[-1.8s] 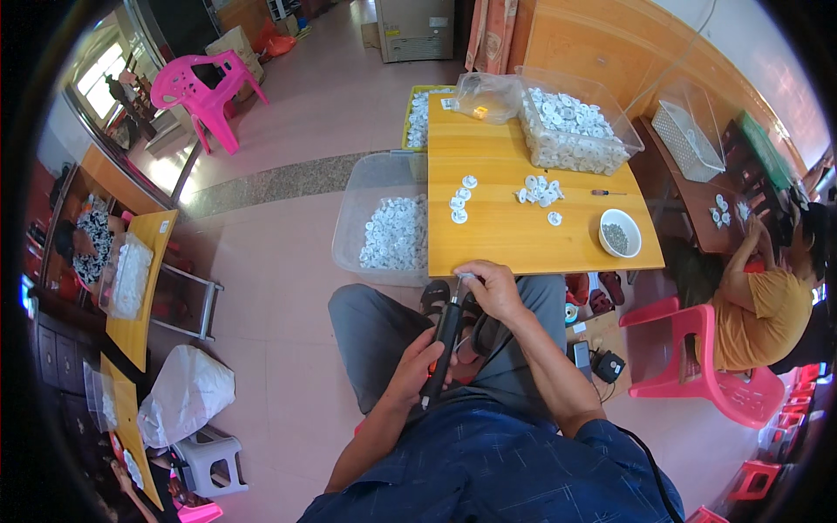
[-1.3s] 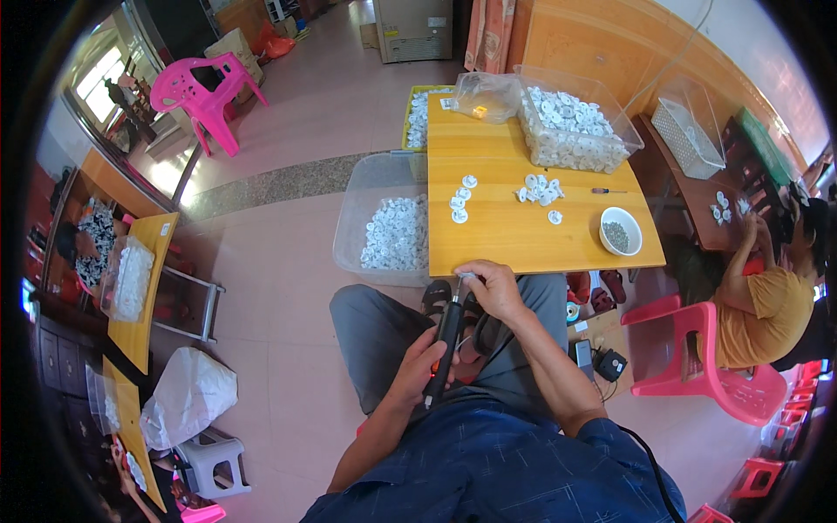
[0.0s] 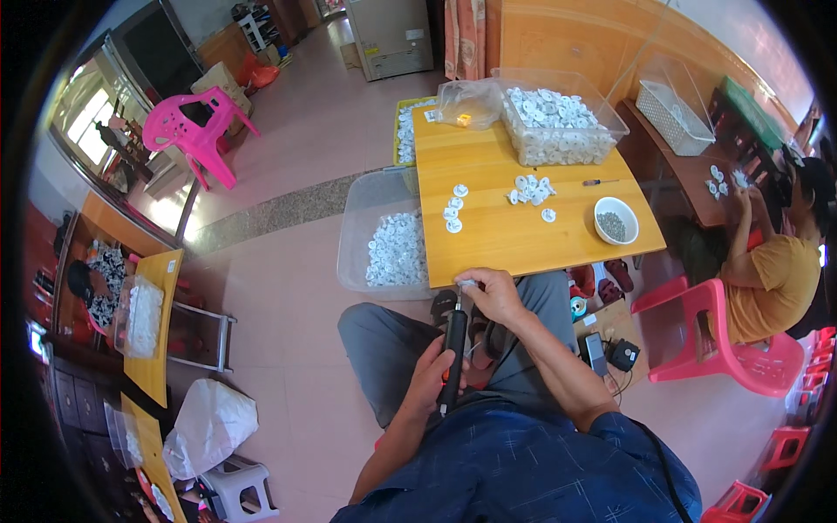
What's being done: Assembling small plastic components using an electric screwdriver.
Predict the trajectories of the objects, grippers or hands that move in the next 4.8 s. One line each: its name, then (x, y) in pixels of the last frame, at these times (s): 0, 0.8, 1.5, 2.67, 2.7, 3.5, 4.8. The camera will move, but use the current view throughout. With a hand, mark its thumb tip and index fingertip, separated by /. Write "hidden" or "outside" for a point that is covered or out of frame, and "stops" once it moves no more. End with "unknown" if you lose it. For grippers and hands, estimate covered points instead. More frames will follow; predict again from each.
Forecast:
black electric screwdriver: (454, 356) (446, 355) (433, 350) (444, 353) (444, 351) (449, 353) (453, 355)
left hand: (451, 351)/(457, 337) (436, 346)/(454, 339) (419, 341)/(438, 337) (435, 348)/(451, 345) (434, 348)/(451, 346) (438, 350)/(454, 349) (447, 357)/(459, 342)
right hand: (466, 287)/(460, 279) (464, 286)/(459, 278) (443, 238)/(462, 200) (579, 194)/(579, 186) (589, 196)/(590, 189) (614, 208)/(615, 209) (458, 283)/(455, 279)

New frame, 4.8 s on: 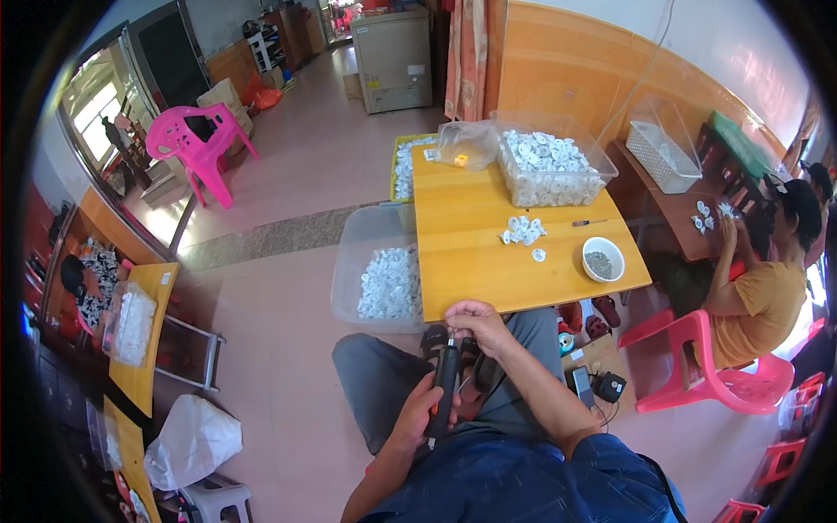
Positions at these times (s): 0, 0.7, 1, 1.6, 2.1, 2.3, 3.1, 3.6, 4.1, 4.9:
round white plastic component: (539, 255) (539, 255) (539, 255) (539, 255) (537, 254) (526, 260) (474, 283) (449, 306) stops
right hand: (451, 318)/(448, 314) (456, 314)/(453, 309) (456, 313)/(453, 308) (457, 315)/(449, 309) (537, 258)/(539, 248) (535, 258)/(533, 253) (472, 281)/(468, 272) (448, 311)/(444, 304) stops

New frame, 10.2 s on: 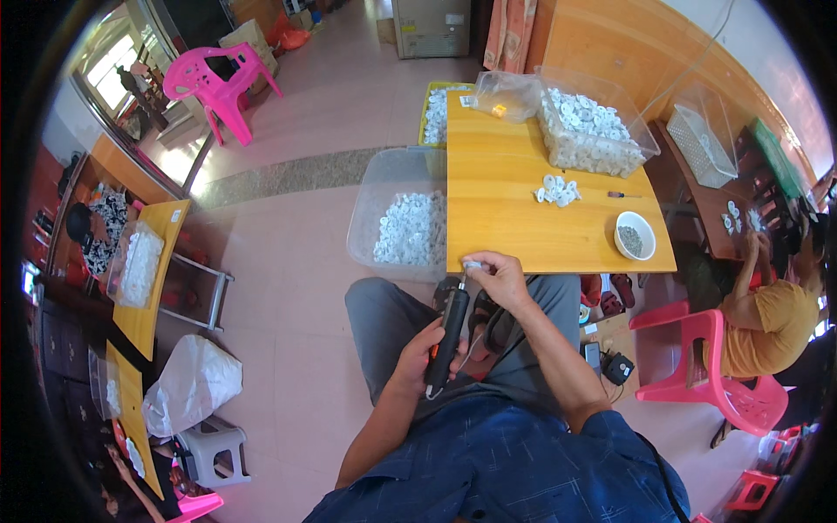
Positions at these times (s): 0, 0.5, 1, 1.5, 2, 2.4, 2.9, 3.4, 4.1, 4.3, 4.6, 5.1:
black electric screwdriver: (449, 337) (443, 334) (444, 334) (438, 334) (442, 331) (443, 340) (453, 342) (455, 344) (463, 349) (466, 347) stops
round white plastic component: (472, 265) (488, 234) (491, 220) (493, 187) (501, 177) stops
left hand: (441, 328)/(459, 321) (433, 323)/(451, 323) (435, 321)/(451, 322) (429, 323)/(448, 324) (430, 323)/(446, 324) (433, 327)/(449, 327) (447, 333)/(460, 330) (451, 336)/(463, 334) (464, 348)/(472, 331) (469, 351)/(476, 331) (473, 356)/(478, 330) (475, 356)/(478, 331)
right hand: (468, 270)/(464, 261) (486, 232)/(485, 230) (491, 220)/(486, 216) (494, 195)/(499, 177) (539, 211)/(545, 201) (576, 229)/(582, 213) (623, 232)/(623, 229) (626, 223)/(629, 226) (531, 246)/(527, 245) (512, 259)/(508, 257) (501, 272)/(502, 270) (499, 279)/(500, 274)

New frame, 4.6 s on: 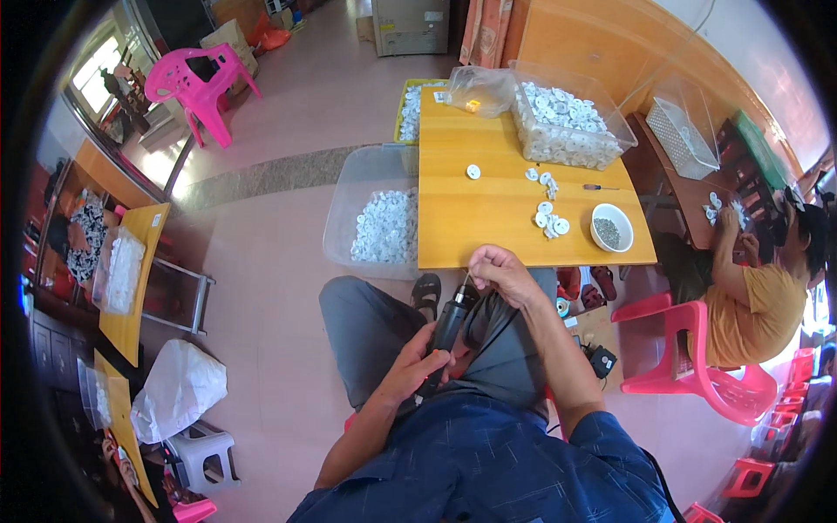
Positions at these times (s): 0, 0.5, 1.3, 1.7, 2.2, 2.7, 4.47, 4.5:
right hand: (473, 268)/(474, 266) (471, 274)/(472, 270) (475, 280)/(473, 275) (477, 279)/(474, 274) (472, 278)/(471, 274) (474, 260)/(471, 248) (501, 247)/(510, 238) (497, 248)/(504, 238)

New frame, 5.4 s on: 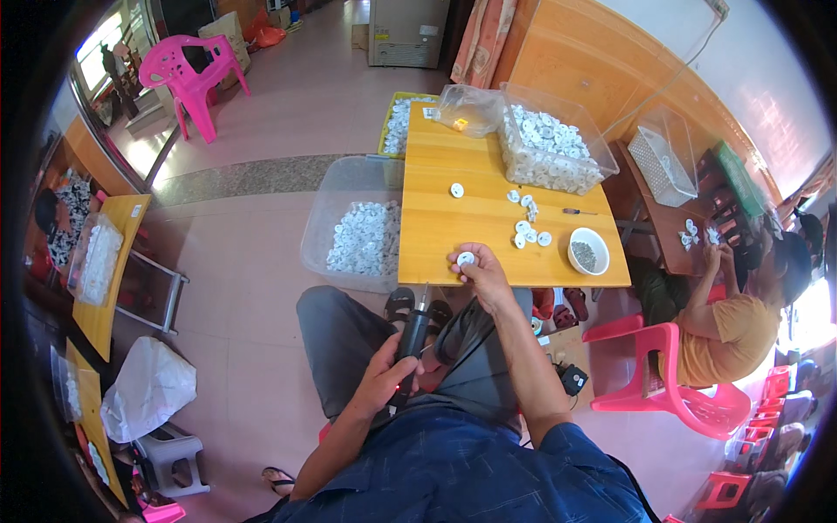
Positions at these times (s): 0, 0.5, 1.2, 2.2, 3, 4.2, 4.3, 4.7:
round white plastic component: (466, 260) (433, 277) (432, 277) (431, 279) (430, 287) (485, 242) stops
right hand: (459, 265)/(458, 246) (432, 280)/(430, 268) (432, 282)/(428, 273) (433, 285)/(428, 276) (432, 288)/(424, 278) (527, 242)/(530, 235) (557, 238)/(558, 233) (577, 247)/(580, 247)

